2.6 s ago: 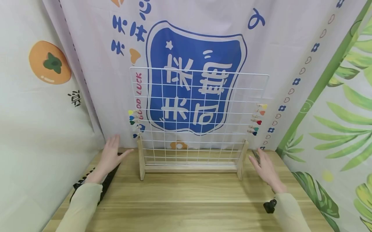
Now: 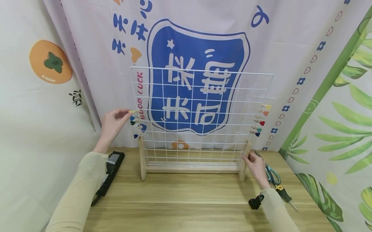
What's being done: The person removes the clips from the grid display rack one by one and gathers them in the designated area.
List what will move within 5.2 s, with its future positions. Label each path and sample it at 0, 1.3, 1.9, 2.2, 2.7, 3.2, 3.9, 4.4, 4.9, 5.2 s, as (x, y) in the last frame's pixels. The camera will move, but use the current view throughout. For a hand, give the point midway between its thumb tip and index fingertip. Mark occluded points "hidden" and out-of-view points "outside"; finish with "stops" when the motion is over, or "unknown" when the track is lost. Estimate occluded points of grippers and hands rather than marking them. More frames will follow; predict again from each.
yellow heart wooden clip: (133, 111) (132, 113) (129, 113) (122, 113) (131, 123) (161, 158) (171, 183) (171, 188) stops
left hand: (126, 112) (124, 113) (122, 112) (116, 113) (125, 125) (153, 158) (165, 182) (164, 188) (163, 184) (155, 162)

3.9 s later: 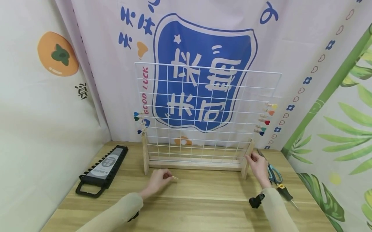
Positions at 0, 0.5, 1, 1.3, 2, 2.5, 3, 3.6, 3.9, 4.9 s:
blue heart wooden clip: (138, 114) (138, 114) (138, 114) (138, 114) (138, 114) (138, 114) (138, 113) (139, 116) (152, 134) (162, 179)
left hand: (168, 177) (167, 183) (166, 179) (159, 157) (130, 113) (131, 113) (131, 113) (131, 117) (144, 136) (156, 179)

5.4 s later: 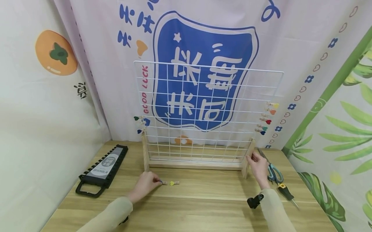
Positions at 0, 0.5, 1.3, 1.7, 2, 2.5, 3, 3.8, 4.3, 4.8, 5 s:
dark green heart wooden clip: (138, 118) (138, 118) (138, 118) (139, 117) (139, 117) (138, 118) (130, 120) (143, 160) (152, 180) (153, 183) (153, 183)
left hand: (156, 183) (154, 174) (128, 122) (131, 118) (131, 118) (131, 118) (124, 121) (136, 159) (146, 179) (146, 183) (146, 182)

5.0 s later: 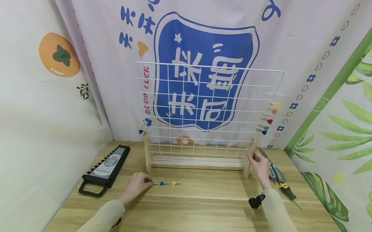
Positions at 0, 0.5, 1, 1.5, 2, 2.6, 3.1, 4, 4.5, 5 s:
pale grey heart wooden clip: (142, 123) (142, 123) (142, 123) (142, 124) (139, 123) (148, 135) (168, 169) (174, 192) stops
left hand: (148, 182) (136, 148) (135, 124) (135, 125) (132, 125) (141, 137) (161, 170) (168, 191) (168, 191) (155, 167)

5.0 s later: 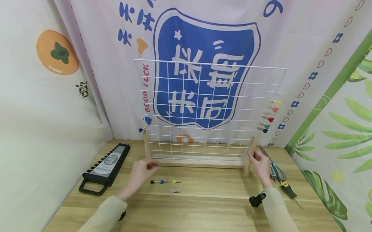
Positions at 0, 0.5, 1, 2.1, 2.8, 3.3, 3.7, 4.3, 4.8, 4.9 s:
navy heart wooden clip: (142, 130) (142, 130) (142, 129) (141, 129) (140, 132) (141, 144) (155, 165) (162, 185) (163, 190) (163, 190)
left hand: (155, 166) (135, 136) (135, 129) (135, 129) (133, 133) (134, 145) (148, 165) (155, 185) (155, 190) (155, 190)

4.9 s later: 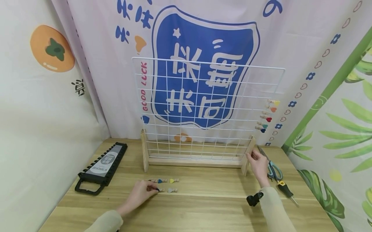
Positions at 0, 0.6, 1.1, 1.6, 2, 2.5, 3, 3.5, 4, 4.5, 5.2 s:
yellow heart wooden clip: (274, 102) (274, 102) (274, 102) (274, 102) (274, 102) (274, 102) (274, 102) (274, 102) (275, 103) (275, 103) (280, 112)
left hand: (153, 190) (153, 191) (143, 164) (137, 140) (140, 139) (142, 144) (142, 145) stops
right hand: (242, 152) (242, 152) (242, 152) (242, 152) (242, 151) (242, 151) (248, 146) (277, 114) (274, 104) (274, 103) (279, 113)

